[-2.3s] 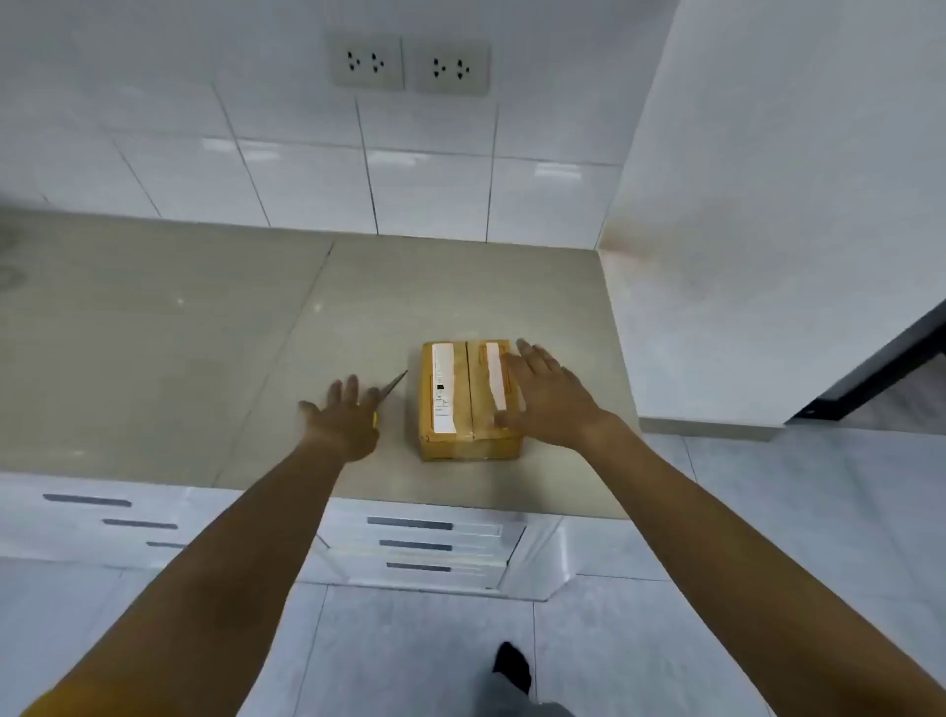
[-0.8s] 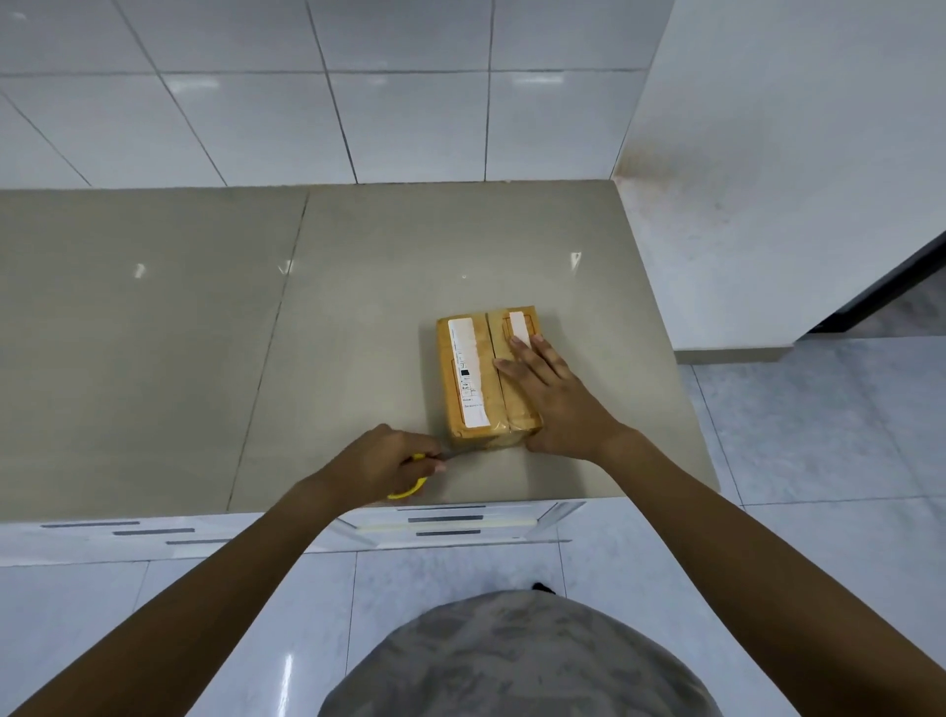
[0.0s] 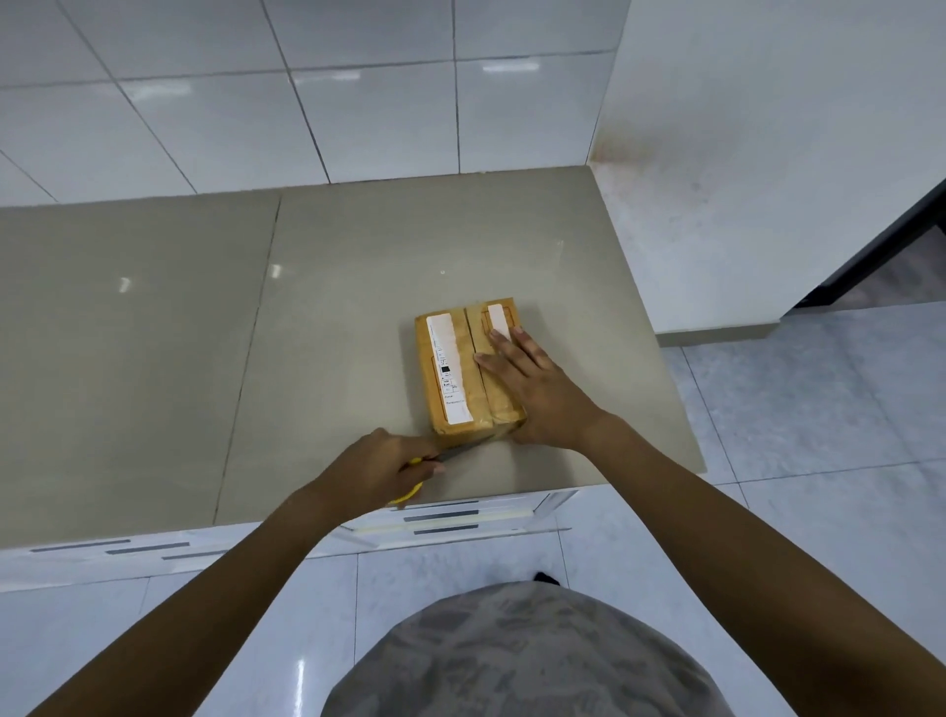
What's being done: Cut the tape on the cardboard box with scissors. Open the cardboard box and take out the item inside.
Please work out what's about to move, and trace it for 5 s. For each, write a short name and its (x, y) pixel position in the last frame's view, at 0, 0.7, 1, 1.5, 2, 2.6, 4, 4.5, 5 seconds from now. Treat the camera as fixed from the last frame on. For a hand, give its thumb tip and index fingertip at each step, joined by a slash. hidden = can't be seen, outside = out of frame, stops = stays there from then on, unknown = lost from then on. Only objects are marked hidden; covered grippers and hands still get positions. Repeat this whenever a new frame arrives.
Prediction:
brown cardboard box: (470, 371) (470, 368) (466, 368) (476, 385) (483, 386) (481, 385) (483, 387) (480, 378) (469, 388)
yellow-handled scissors: (424, 470) (425, 460) (436, 446) (403, 409) (388, 411) stops
strip of clear packing tape: (476, 365) (476, 365) (476, 365) (476, 365) (486, 375) (657, 295) hidden hidden hidden
left hand: (438, 463)/(430, 470) (454, 449)/(444, 461) (461, 429)/(458, 442) (403, 381)/(383, 349) (511, 416)/(442, 337) (511, 417)/(444, 340) (506, 417)/(447, 332) (519, 435)/(468, 330) (416, 429)/(380, 367)
right hand: (492, 429)/(482, 348) (493, 435)/(483, 351) (492, 437)/(480, 353) (499, 429)/(482, 403) (533, 344)/(509, 349) (717, 306)/(691, 296) (520, 361)/(544, 336) (517, 362)/(541, 328) (525, 383)/(570, 322)

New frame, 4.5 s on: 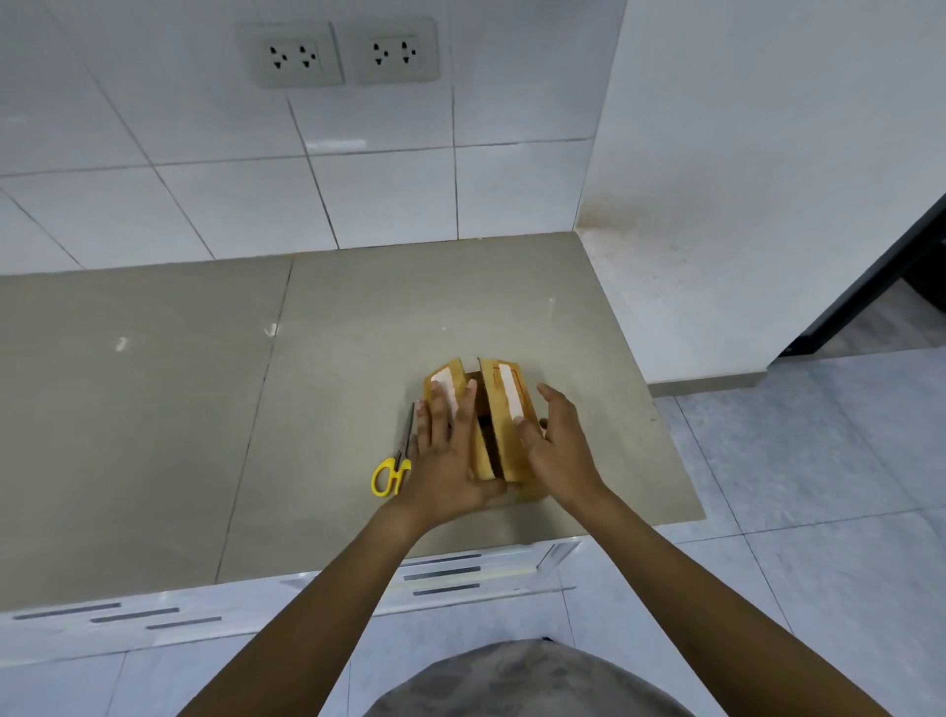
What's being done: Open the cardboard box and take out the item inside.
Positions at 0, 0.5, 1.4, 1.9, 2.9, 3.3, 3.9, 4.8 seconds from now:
brown cardboard box: (482, 427) (472, 437) (487, 437) (486, 436) (496, 434) (494, 441) (495, 432) (499, 402)
small dark red carton: hidden hidden hidden hidden (483, 423) (483, 423) (484, 403) (476, 499)
left hand: (521, 483)/(470, 382) (422, 478)/(388, 418) (437, 455)/(421, 414) (420, 437)/(412, 411) (485, 520)/(434, 418) (479, 508)/(431, 415) (478, 505)/(433, 417) (396, 596)/(429, 604)
right hand: (516, 411)/(538, 380) (525, 432)/(565, 373) (544, 422)/(533, 404) (518, 417)/(521, 420) (540, 374)/(529, 346) (502, 392)/(517, 379) (512, 418)/(513, 388) (505, 508)/(520, 489)

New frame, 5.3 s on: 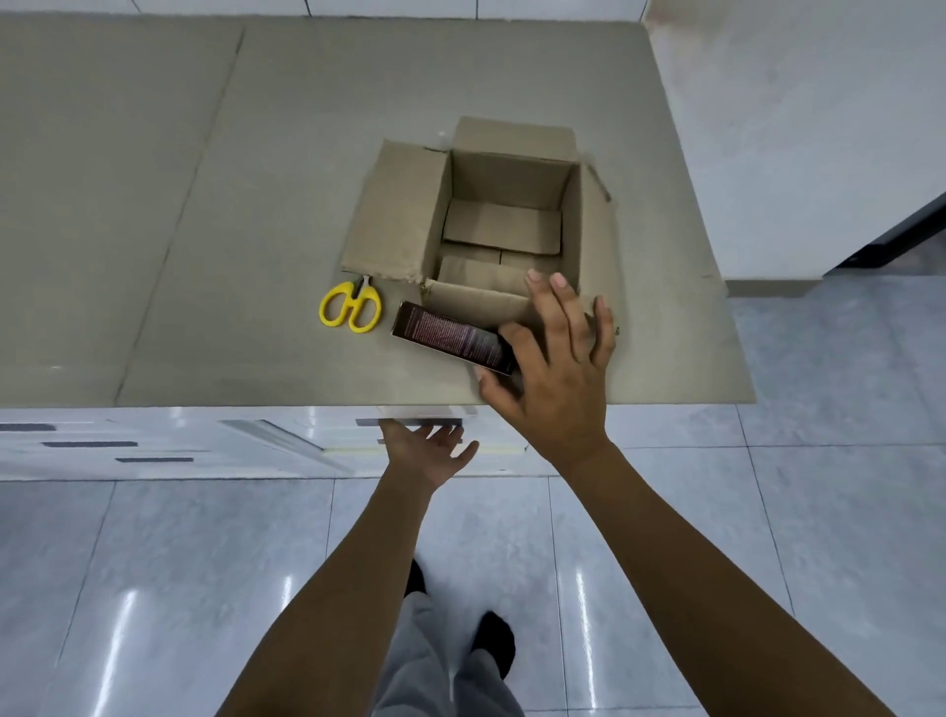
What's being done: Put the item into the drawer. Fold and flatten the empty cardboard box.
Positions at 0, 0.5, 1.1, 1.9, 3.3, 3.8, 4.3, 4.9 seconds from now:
small dark red carton: (454, 339) (453, 338) (447, 380) (461, 510) hidden hidden hidden hidden
white drawer: (411, 424) (405, 446) (396, 482) (393, 487) (396, 428) (408, 427) stops
left hand: (398, 401)/(447, 409) (382, 453)/(445, 464) (372, 537)/(442, 534) (374, 547)/(439, 547) (346, 411)/(417, 413) (395, 385)/(312, 337) (455, 263)/(438, 272) (320, 88)/(333, 121)
right hand: (485, 353)/(508, 328) (487, 351)/(508, 327) (476, 398)/(500, 376) (483, 488)/(492, 462) (514, 463)/(504, 408) (524, 415)/(509, 346) (545, 343)/(543, 273) (530, 239)/(547, 144)

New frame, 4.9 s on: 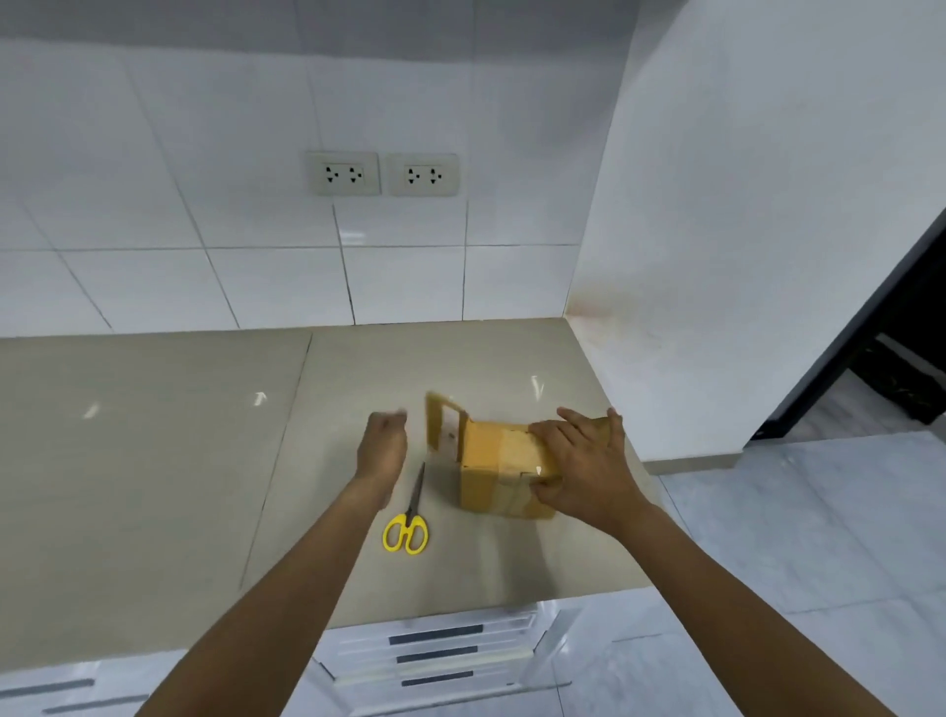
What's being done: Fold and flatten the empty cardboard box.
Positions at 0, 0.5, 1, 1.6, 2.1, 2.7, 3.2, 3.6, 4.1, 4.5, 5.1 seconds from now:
brown cardboard box: (510, 464) (505, 458) (506, 458) (510, 460) (509, 459) (513, 463) (521, 452) (506, 408) (495, 405) (487, 409) (491, 414)
yellow-handled scissors: (409, 520) (419, 502) (422, 467) (472, 454) (418, 453) (479, 528) stops
strip of clear packing tape: (514, 473) (514, 473) (514, 473) (514, 473) (514, 473) (518, 481) (524, 482) (533, 541) (564, 567) (566, 578) (548, 599)
left hand: (407, 411)/(408, 422) (414, 522)/(403, 514) (445, 454)/(426, 478) (493, 447)/(471, 464) (418, 437)/(415, 465) (520, 430)/(541, 404) (535, 451)/(543, 412) (498, 392)/(493, 362) (461, 377)/(446, 361) (450, 380)/(436, 366) (451, 386)/(437, 374)
right hand: (534, 486)/(534, 432) (525, 469)/(524, 410) (526, 470)/(524, 413) (532, 470)/(532, 413) (521, 459)/(524, 412) (535, 448)/(540, 443) (541, 473)/(542, 472) (553, 491)/(552, 488) (561, 553)/(568, 558) (567, 563)/(563, 549) (528, 557)/(550, 544)

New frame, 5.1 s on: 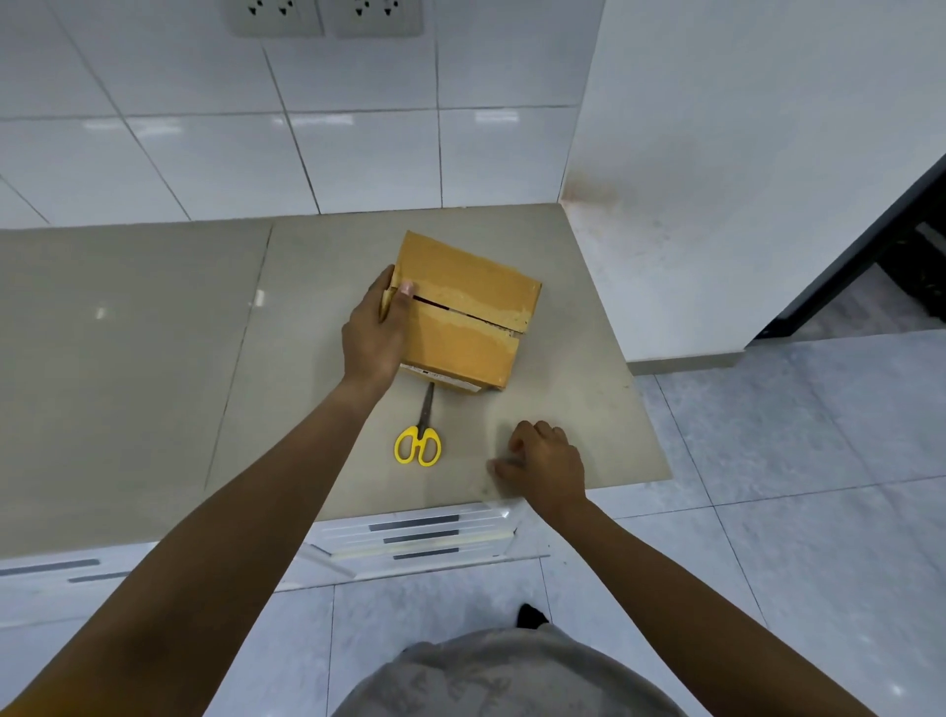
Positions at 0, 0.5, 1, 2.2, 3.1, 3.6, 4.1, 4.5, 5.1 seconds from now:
brown cardboard box: (463, 313) (454, 335) (451, 353) (450, 337) (469, 349) (467, 360) (467, 356) (469, 358) (469, 372)
left hand: (404, 281)/(393, 267) (413, 307)/(410, 309) (415, 312)/(394, 337) (416, 319)/(414, 303) (389, 408)/(435, 376) (394, 425)/(436, 395) (424, 382)/(429, 365) (463, 370)/(444, 322) (461, 385)/(445, 341)
right hand: (495, 459)/(519, 447) (519, 330)/(520, 321) (502, 298)/(496, 308) (454, 345)/(498, 285) (595, 387)/(589, 375) (511, 396)/(525, 360) (474, 370)/(488, 335) (472, 365)/(488, 332) (467, 384)/(473, 341)

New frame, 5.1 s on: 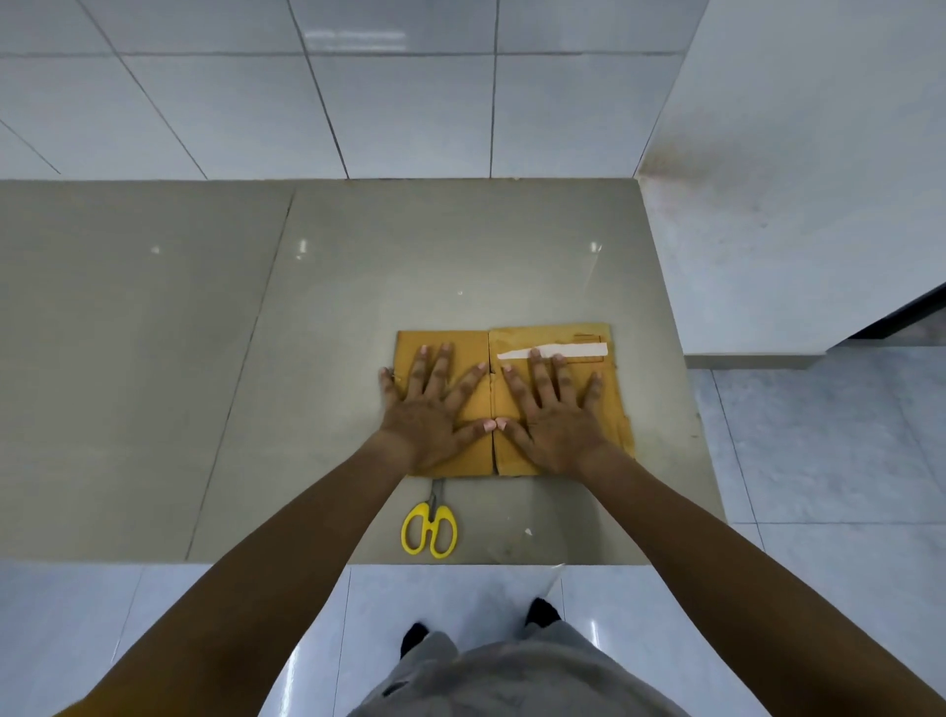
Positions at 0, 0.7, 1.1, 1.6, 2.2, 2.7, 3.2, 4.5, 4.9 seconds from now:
brown cardboard box: (503, 402) (504, 400) (515, 396) (576, 435) (792, 589) outside outside (756, 362) (708, 387)
left hand: (492, 420)/(479, 359) (444, 365)/(381, 359) (451, 360)/(398, 355) (501, 395)/(448, 382) (723, 538)/(656, 491) (943, 544)/(859, 499) (944, 453)/(866, 418) (718, 357)/(687, 330) (682, 380)/(651, 360)
right hand: (499, 416)/(511, 362) (570, 379)/(602, 349) (585, 376)/(611, 343) (690, 414)/(708, 369) (933, 592)/outside outside outside (792, 355)/(804, 341) (734, 378)/(745, 369)

